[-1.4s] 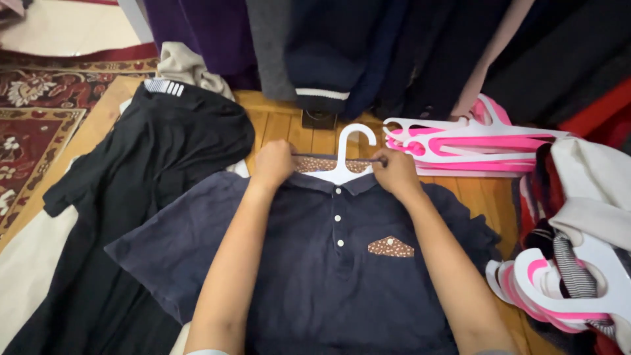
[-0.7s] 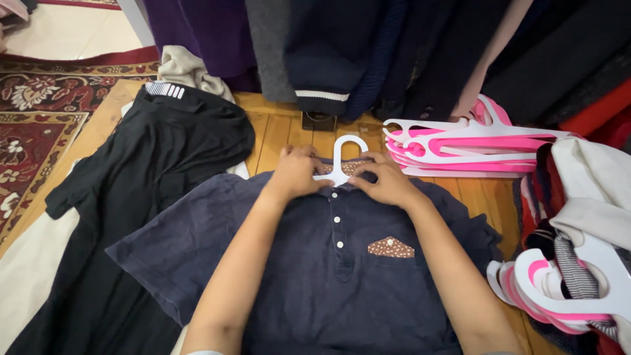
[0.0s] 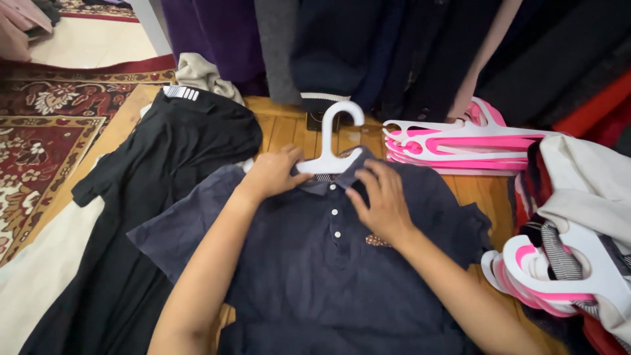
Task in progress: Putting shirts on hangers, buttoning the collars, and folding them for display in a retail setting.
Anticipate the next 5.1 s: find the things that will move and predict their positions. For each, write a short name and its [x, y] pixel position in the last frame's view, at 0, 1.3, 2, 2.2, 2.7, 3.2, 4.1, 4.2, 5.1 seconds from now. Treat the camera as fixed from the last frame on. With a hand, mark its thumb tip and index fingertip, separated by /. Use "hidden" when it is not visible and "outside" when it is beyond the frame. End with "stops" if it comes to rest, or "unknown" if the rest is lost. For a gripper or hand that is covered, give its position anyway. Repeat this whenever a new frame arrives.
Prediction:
navy polo shirt: [330, 261] [299, 262] [310, 269] [314, 267] [302, 266] [286, 280] [321, 271] [320, 271] [279, 271]
white plastic hanger: [327, 160] [189, 185] [189, 185] [189, 185] [189, 185] [189, 185] [275, 163] [270, 165] [276, 156]
left hand: [309, 177]/[297, 163] [304, 154]/[299, 144] [340, 156]/[325, 148] [345, 153]/[340, 145] [322, 118]/[328, 134] [274, 171]/[263, 145] [347, 166]/[352, 157] [326, 166]/[326, 159] [126, 204]/[127, 190]
right hand: [347, 190]/[356, 171] [366, 195]/[368, 189] [374, 194]/[382, 187] [385, 199]/[383, 192] [360, 194]/[364, 186] [348, 229]/[358, 210] [374, 184]/[389, 168] [371, 188]/[385, 174] [231, 174]/[229, 165]

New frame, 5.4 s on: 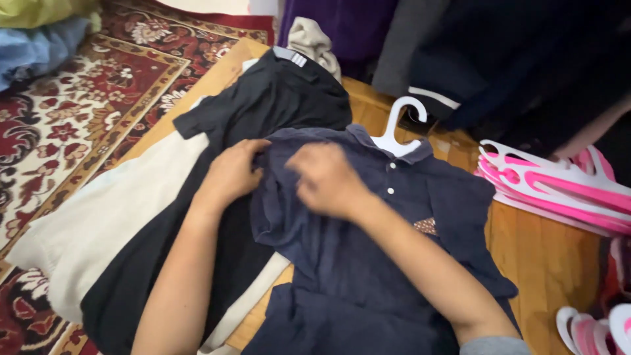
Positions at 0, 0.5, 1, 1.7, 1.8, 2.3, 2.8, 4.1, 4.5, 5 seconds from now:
navy polo shirt: [375, 251] [393, 253] [389, 262] [392, 266] [395, 268] [394, 266] [390, 248] [412, 216] [388, 183] [392, 185]
left hand: [258, 173]/[265, 145] [250, 151]/[248, 151] [373, 201]/[372, 182] [312, 271]/[302, 269] [301, 249]/[311, 247] [268, 283]/[264, 290] [273, 120]/[268, 114] [271, 165]/[265, 180] [316, 130]/[290, 120] [321, 151]/[295, 136]
right hand: [302, 183]/[289, 164] [281, 232]/[280, 233] [410, 257]/[408, 248] [489, 309]/[499, 316] [514, 299]/[512, 302] [533, 321]/[527, 304] [557, 180]/[563, 189] [575, 242]/[570, 252] [477, 202]/[498, 208] [466, 206]/[494, 205]

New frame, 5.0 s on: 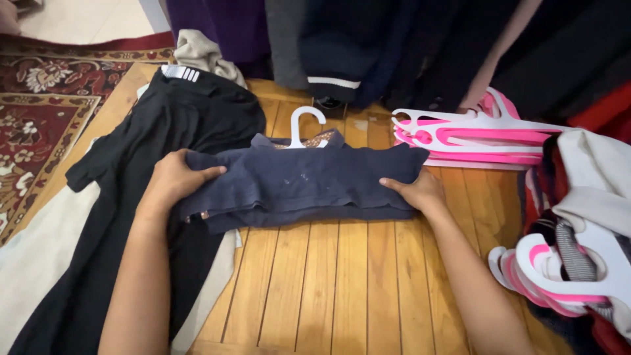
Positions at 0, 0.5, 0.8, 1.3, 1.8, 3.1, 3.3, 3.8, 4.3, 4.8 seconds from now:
navy polo shirt: [306, 184] [305, 185] [302, 213] [320, 260] [342, 274] outside outside outside outside outside
white plastic hanger: [296, 140] [297, 145] [291, 169] [293, 220] [292, 259] outside outside outside outside outside
left hand: [221, 173]/[195, 164] [229, 165]/[207, 158] [226, 211]/[207, 205] [260, 293]/[236, 282] [301, 352]/[276, 354] outside outside outside outside outside
right hand: [381, 183]/[410, 173] [383, 186]/[409, 174] [384, 183]/[408, 171] [412, 211]/[437, 218] [368, 205]/[376, 201] outside outside outside outside outside

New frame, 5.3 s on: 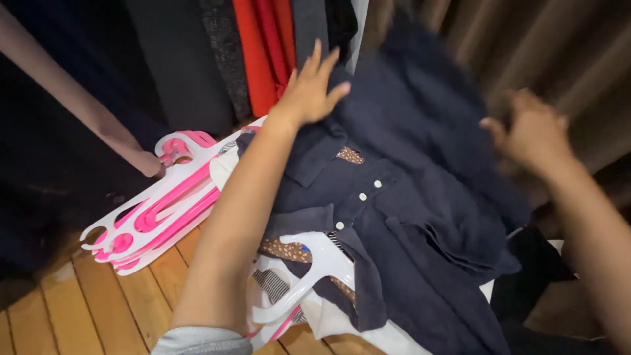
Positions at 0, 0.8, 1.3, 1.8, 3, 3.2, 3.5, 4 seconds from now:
navy polo shirt: [399, 187] [391, 204] [389, 190] [396, 193] [408, 194] [405, 193] [415, 198] [417, 201]
left hand: [347, 88]/[334, 50] [369, 162]/[383, 156] [447, 273]/[463, 273] [448, 303]/[497, 299] [322, 226]/[328, 220] [323, 200]/[327, 186] [307, 167]/[312, 146] [300, 168]/[300, 161]
right hand: [488, 127]/[512, 93] [509, 278]/[467, 225] [476, 182]/[471, 192] [502, 174]/[495, 187] [348, 120]/[352, 105] [348, 115]/[355, 105] [363, 122]/[363, 105] [385, 130]/[379, 117]

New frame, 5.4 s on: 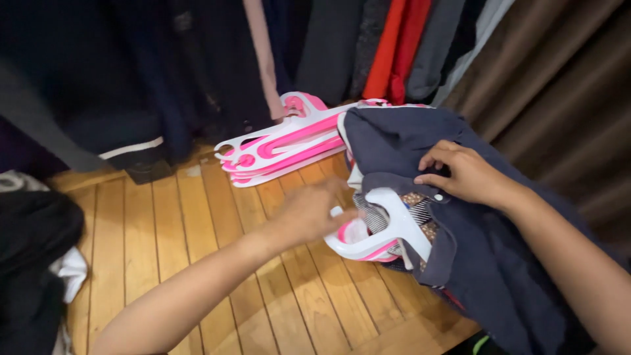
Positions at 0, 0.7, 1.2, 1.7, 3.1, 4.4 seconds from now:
navy polo shirt: [483, 227] [457, 213] [425, 222] [429, 219] [482, 205] [471, 201]
left hand: [355, 212]/[343, 190] [461, 116]/[465, 98] [427, 113]/[423, 112] [410, 83]/[408, 87] [420, 117]/[411, 97] [433, 142]/[427, 122]
right hand: [422, 185]/[423, 171] [521, 174]/[524, 159] [495, 179]/[498, 171] [517, 165]/[514, 163] [440, 186]/[440, 160] [429, 154]/[438, 128]

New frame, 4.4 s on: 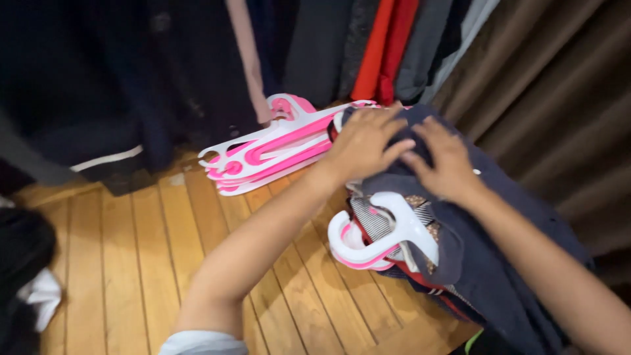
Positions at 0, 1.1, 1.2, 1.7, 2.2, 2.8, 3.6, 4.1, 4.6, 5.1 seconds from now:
black t-shirt: [20, 266] [20, 266] [20, 266] [20, 266] outside outside [176, 317] [143, 347] [185, 290] [191, 279]
left hand: [410, 145]/[404, 124] [299, 178]/[300, 157] [258, 189]/[258, 165] outside outside outside [145, 258]/[138, 260] [126, 297]/[84, 291] [98, 274]/[80, 283] [142, 289]/[106, 306]
right hand: [406, 156]/[415, 128] [364, 169]/[363, 136] [316, 176]/[312, 140] [10, 295]/outside outside [27, 310]/[48, 302] [251, 234]/[263, 225] [210, 345]/[200, 316] [260, 222]/[253, 219] [237, 254]/[272, 252]

